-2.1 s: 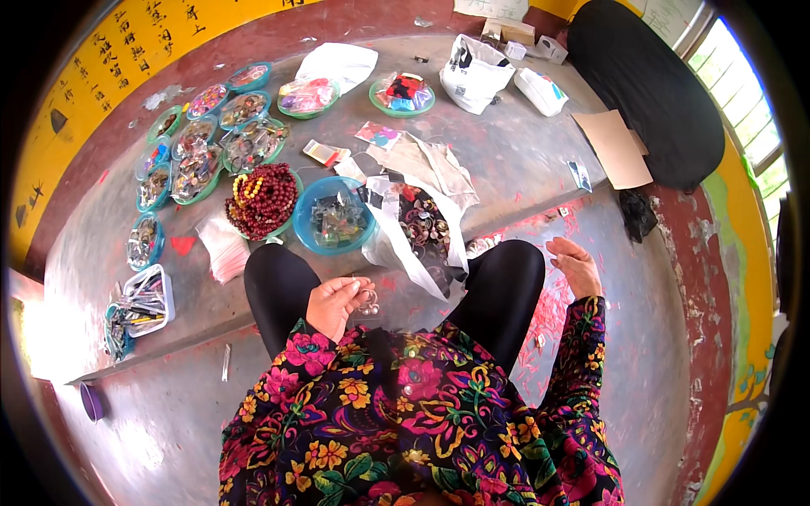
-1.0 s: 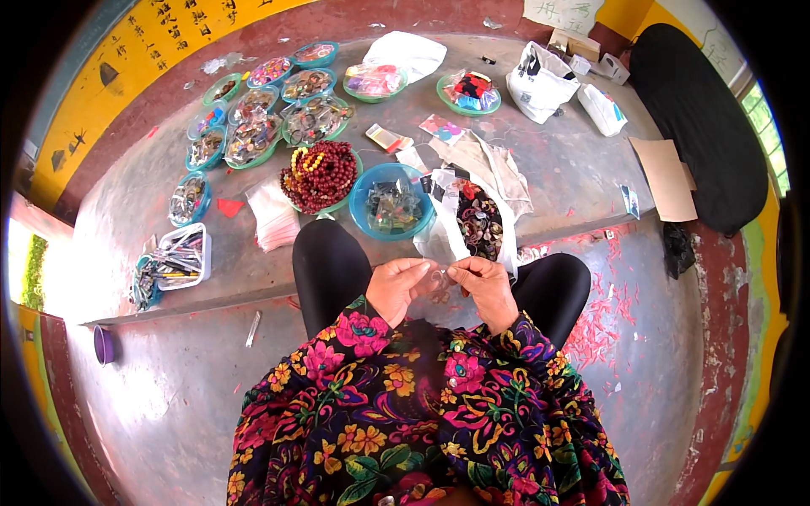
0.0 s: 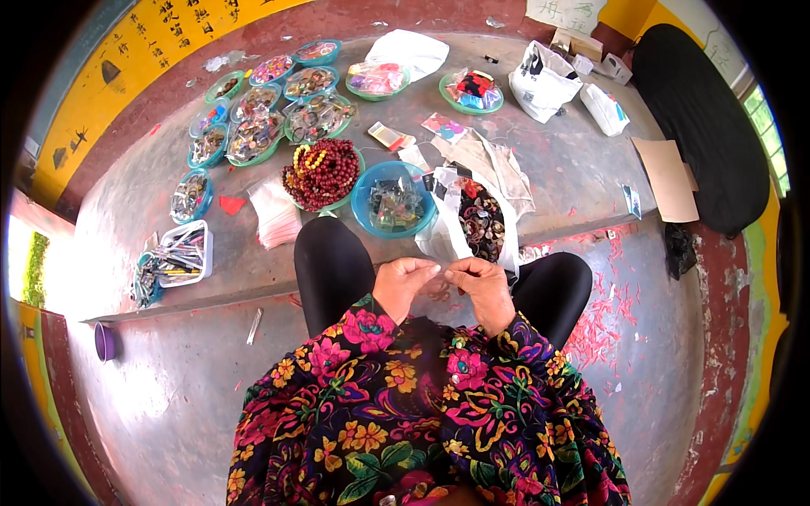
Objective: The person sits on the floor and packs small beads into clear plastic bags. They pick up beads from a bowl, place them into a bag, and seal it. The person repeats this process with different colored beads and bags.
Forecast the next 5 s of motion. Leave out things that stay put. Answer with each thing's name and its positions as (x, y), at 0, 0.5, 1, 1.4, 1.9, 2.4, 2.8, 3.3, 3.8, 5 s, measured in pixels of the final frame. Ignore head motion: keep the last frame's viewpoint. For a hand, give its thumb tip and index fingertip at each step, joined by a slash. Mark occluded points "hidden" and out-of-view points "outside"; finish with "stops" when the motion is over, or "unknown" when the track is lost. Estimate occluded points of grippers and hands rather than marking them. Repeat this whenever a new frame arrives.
small clear bag with pink cord jewelry: (442, 287) (442, 292) (442, 292) (442, 291) (436, 285) (441, 289) (443, 291) (445, 288) (445, 290) (437, 266)
left hand: (434, 268)/(439, 270) (431, 273)/(438, 274) (427, 276)/(439, 271) (432, 270)/(441, 273) (426, 267)/(434, 268) (435, 274)/(443, 277) (434, 276)/(440, 278) (433, 270)/(442, 267) (439, 277)/(442, 278) (406, 245)/(418, 246)
right hand: (449, 274)/(448, 273) (451, 278)/(445, 269) (454, 281)/(446, 278) (455, 280)/(446, 277) (460, 267)/(452, 256) (449, 275)/(452, 280) (453, 279)/(456, 282) (459, 276)/(461, 280) (455, 277)/(455, 280) (458, 271)/(454, 277)

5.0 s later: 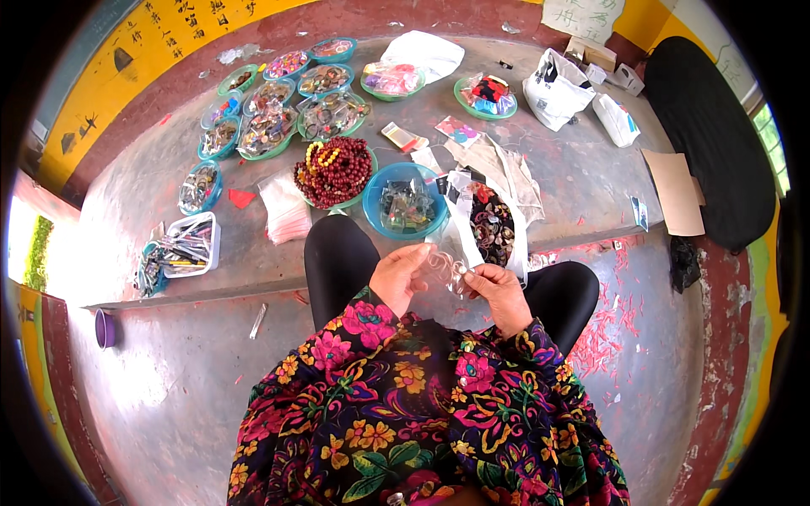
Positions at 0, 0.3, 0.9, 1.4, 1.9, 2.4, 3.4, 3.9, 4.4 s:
small clear bag with pink cord jewelry: (448, 269) (456, 279) (458, 273) (454, 272) (467, 250) (442, 255) (455, 267) (452, 272) (457, 274)
left hand: (419, 247)/(431, 249) (432, 257)/(438, 263) (432, 264)/(439, 269) (428, 263)/(434, 269) (420, 250)/(433, 264) (444, 271)/(446, 273) (448, 280)/(450, 283) (446, 286)/(447, 287) (451, 289)/(453, 290)
right hand: (469, 275)/(465, 281) (478, 281)/(478, 286) (482, 270)/(483, 273) (482, 274)/(484, 267) (481, 267)/(476, 261) (464, 273)/(460, 268) (461, 279)/(459, 281) stops

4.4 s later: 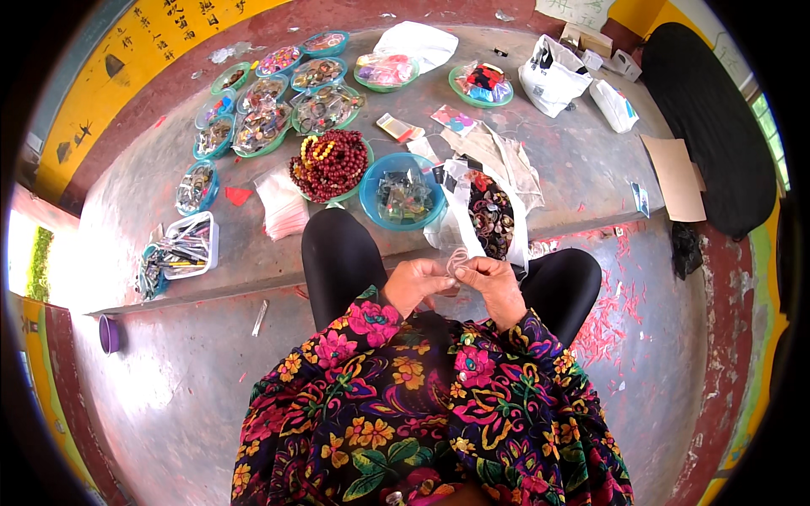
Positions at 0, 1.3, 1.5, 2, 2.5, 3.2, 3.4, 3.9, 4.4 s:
small clear bag with pink cord jewelry: (456, 264) (463, 268) (464, 269) (464, 273) (456, 259) (446, 253) (420, 237) (386, 208) hidden
left hand: (450, 279)/(453, 280) (453, 285)/(455, 281) (452, 280)/(454, 277) (451, 286)/(453, 283) (444, 265)/(451, 269) (436, 257)/(442, 260) (415, 239)/(418, 241) (371, 197)/(374, 198) (271, 230)/(273, 231)
right hand: (460, 270)/(457, 273) (472, 254)/(466, 260) (476, 251)/(471, 255) (477, 251)/(470, 255) (479, 243)/(468, 248) (463, 264)/(462, 273) (470, 263)/(465, 273) (462, 272)/(460, 286) (459, 280)/(459, 292)

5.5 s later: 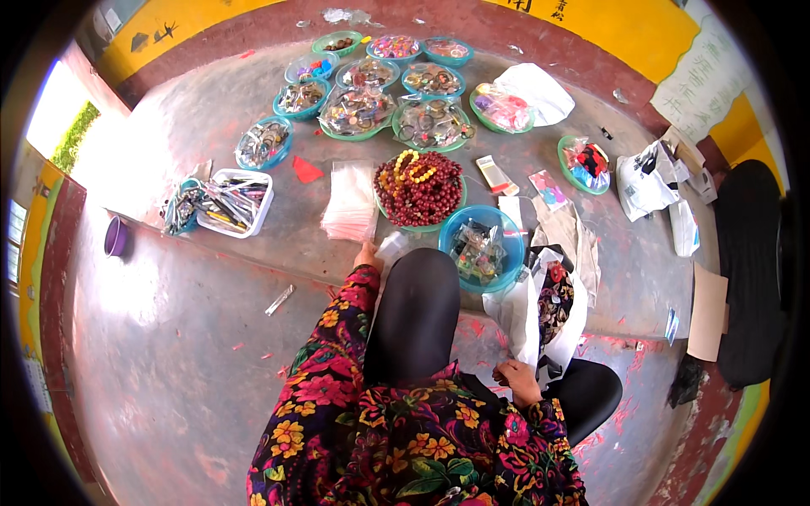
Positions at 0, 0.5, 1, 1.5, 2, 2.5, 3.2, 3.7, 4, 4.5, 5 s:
banded stack of clear red-topped bags: (390, 248) (463, 337) (505, 352) (495, 352) (493, 359) (494, 354) (528, 334) (506, 341) (508, 355) stops
left hand: (381, 258)/(373, 248) (437, 341)/(440, 322) (486, 338)/(494, 331) (487, 349)/(487, 336) (489, 358)/(493, 343) (491, 354)/(494, 339) (490, 340)/(493, 330) (502, 348)/(506, 347) (505, 364)/(504, 362) (506, 364)/(512, 360) (504, 361)/(510, 357)
right hand: (500, 364)/(495, 373) (497, 363)/(497, 320) (531, 357)/(527, 346) (535, 356)/(515, 348) (537, 354)/(515, 349) (527, 356)/(515, 348) (541, 372)/(552, 358) (530, 369)/(542, 359) (534, 354)/(535, 359) (529, 352)/(531, 359) (526, 355)/(535, 356)

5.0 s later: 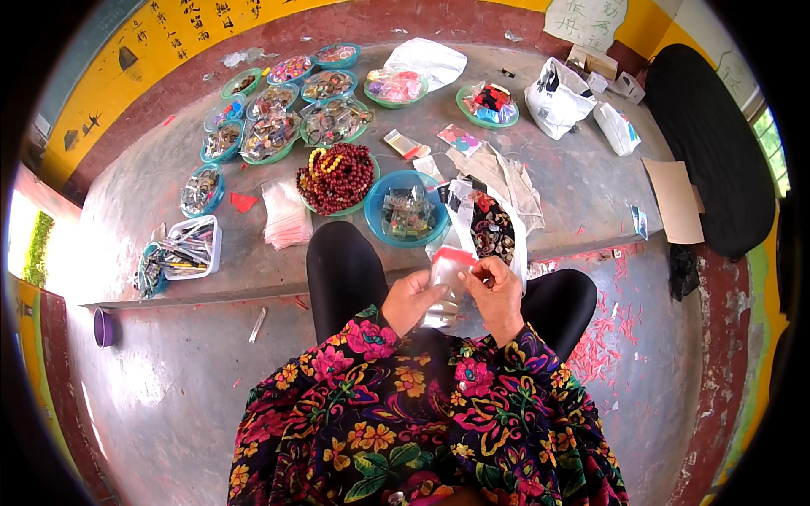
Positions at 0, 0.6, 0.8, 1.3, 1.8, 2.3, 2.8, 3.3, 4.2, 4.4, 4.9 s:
banded stack of clear red-topped bags: (447, 285) (446, 286) (447, 286) (446, 286) (447, 288) (444, 290) (410, 265) (318, 257) (328, 221) (328, 221) hidden
single clear bag with red strip: hidden hidden hidden hidden hidden (475, 267) (521, 250) (493, 276) (459, 269) (457, 276) (453, 279)
left hand: (443, 287)/(451, 284) (445, 289)/(451, 286) (445, 290)/(450, 288) (446, 293)/(451, 282) (449, 301)/(455, 281) (448, 303)/(456, 286) (405, 274)/(411, 259) (320, 263)/(315, 257) (417, 271)/(424, 270) (441, 286)/(445, 288) (440, 288)/(446, 290)
right hand: (463, 275)/(474, 274) (465, 271)/(475, 276) (464, 275)/(475, 277) (461, 278)/(466, 276) (467, 272)/(466, 274) (478, 265)/(472, 267) (521, 250)/(512, 251) (494, 274)/(487, 276) (463, 273)/(462, 280) (462, 280)/(459, 286) (460, 288)/(456, 289)

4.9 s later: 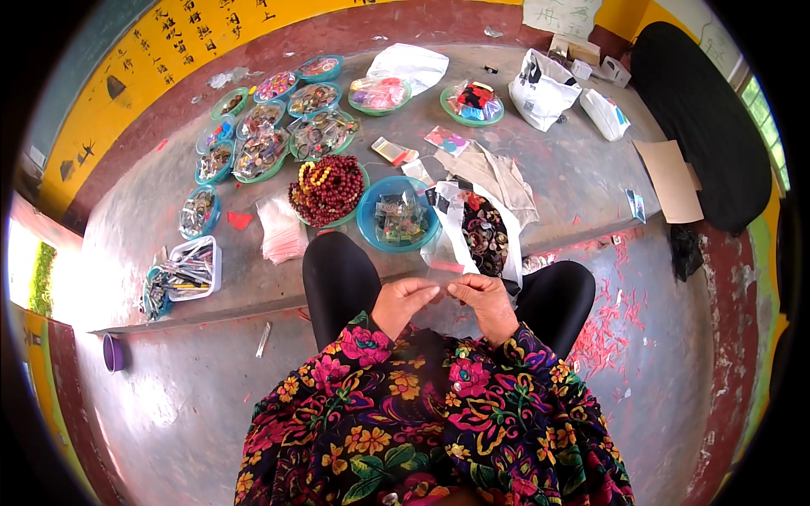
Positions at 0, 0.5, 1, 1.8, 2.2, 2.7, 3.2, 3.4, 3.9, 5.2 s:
single clear bag with red strip: (444, 280) (444, 282) (443, 288) (443, 270) (442, 275) (442, 276) (442, 282) (444, 287) (440, 287) (442, 298)
left hand: (432, 289)/(438, 291) (434, 292)/(440, 290) (434, 293)/(440, 290) (432, 287)/(439, 287) (432, 290)/(436, 291) (434, 292)/(434, 295) (436, 295)/(430, 298) (438, 298)/(432, 299) (434, 293)/(442, 294) (446, 311)/(448, 300)

